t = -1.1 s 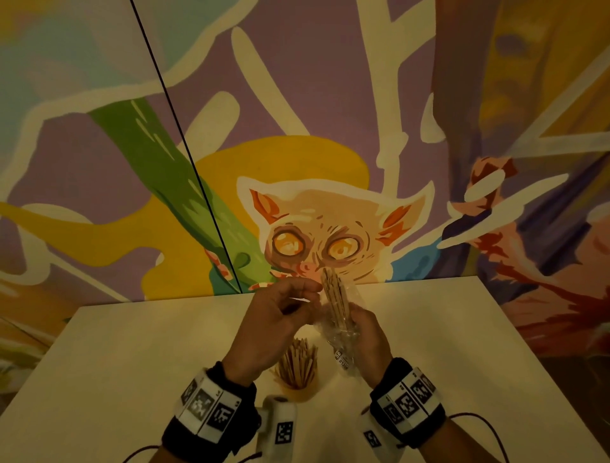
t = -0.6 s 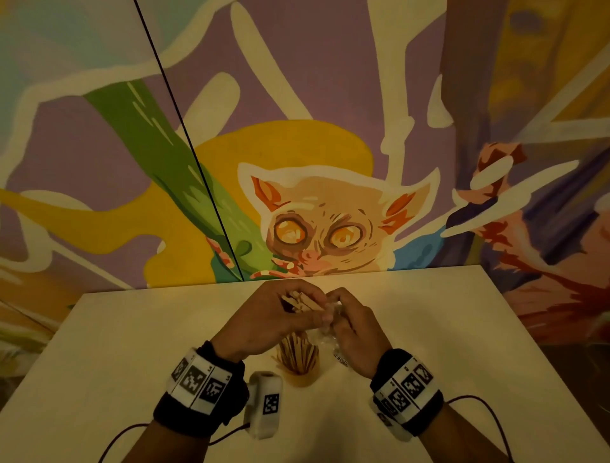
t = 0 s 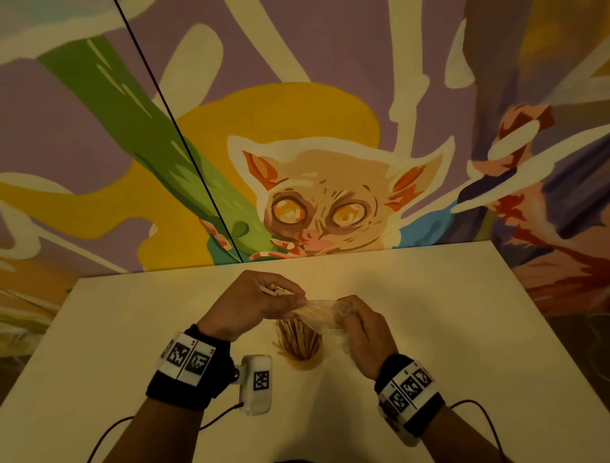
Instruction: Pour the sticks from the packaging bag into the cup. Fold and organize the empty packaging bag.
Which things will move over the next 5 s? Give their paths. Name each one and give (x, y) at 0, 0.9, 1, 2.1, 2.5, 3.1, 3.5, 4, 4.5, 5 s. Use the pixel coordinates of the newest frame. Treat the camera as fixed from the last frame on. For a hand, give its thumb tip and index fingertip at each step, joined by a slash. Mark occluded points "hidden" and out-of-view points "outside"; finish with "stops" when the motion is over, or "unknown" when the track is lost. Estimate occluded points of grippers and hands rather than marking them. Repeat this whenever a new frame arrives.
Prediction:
clear plastic packaging bag: (329, 317) (372, 336) (370, 336) (374, 341) (386, 344) (415, 342) (410, 335) (418, 340) (417, 371) (418, 416)
bundle of wooden sticks: (294, 299) (290, 329) (296, 335) hidden hidden hidden hidden hidden hidden hidden
left hand: (301, 300)/(302, 295) (289, 319)/(287, 319) (296, 326)/(296, 328) (324, 334)/(327, 309) (385, 380)/(379, 334) (402, 394)/(391, 381) (387, 383)/(386, 396) (364, 355)/(370, 353) (386, 347)/(392, 335) (373, 377)/(396, 379)
right hand: (348, 308)/(335, 314) (387, 324)/(373, 337) (386, 326)/(373, 340) (382, 327)/(369, 337) (408, 313)/(374, 318) (467, 303)/(425, 303) (468, 294)/(435, 296) (425, 343)/(410, 343) (434, 351)/(418, 344) (418, 393)/(413, 374)

